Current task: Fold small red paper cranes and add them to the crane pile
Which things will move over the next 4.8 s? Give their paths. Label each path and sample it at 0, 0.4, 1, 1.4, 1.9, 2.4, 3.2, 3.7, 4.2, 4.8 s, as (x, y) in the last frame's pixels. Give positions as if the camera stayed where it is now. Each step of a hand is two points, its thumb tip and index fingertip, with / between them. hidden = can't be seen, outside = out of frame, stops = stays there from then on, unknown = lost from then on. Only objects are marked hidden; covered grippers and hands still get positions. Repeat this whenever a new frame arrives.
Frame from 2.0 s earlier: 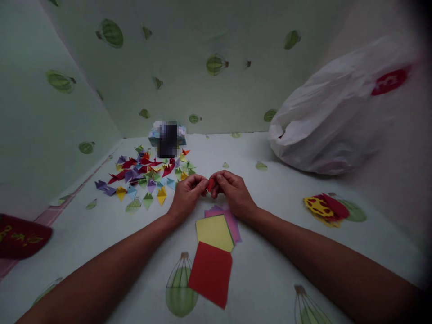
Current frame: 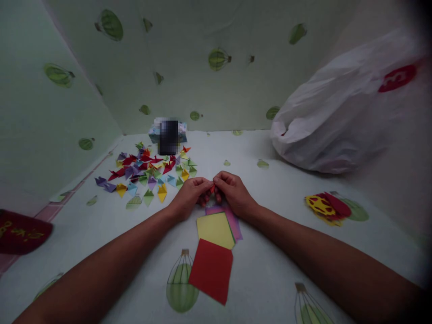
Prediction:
small red folded paper crane: (213, 189) (216, 186) (214, 183) (211, 180) (210, 181) (212, 183) (209, 185) (211, 182) (212, 183) (215, 185)
left hand: (214, 181)/(210, 192) (218, 185)/(213, 194) (216, 187)/(212, 193) (211, 180)/(208, 184) (212, 179)/(209, 182) (212, 180)/(210, 183) (211, 179)/(208, 186) (210, 177)/(210, 182) (212, 180)/(212, 177) (214, 182)/(209, 182)

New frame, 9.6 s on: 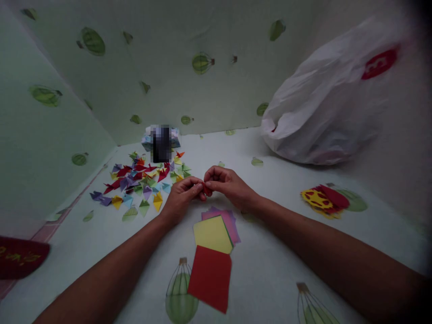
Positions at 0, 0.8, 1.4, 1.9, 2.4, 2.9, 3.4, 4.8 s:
right hand: (204, 185)/(207, 183) (200, 188)/(206, 188) (204, 191)/(210, 196) (203, 181)/(208, 188) stops

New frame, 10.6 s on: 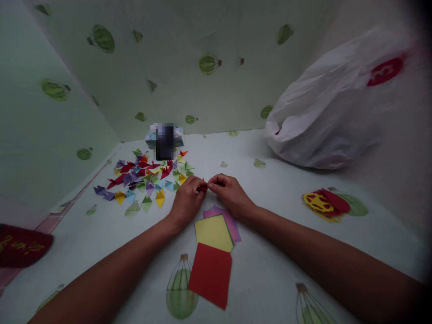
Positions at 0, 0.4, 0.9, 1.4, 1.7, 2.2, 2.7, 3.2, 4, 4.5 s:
small red folded paper crane: (203, 185) (202, 185) (204, 184) (204, 186) (208, 191) (208, 193) (208, 192) (209, 193) (209, 193) (206, 191)

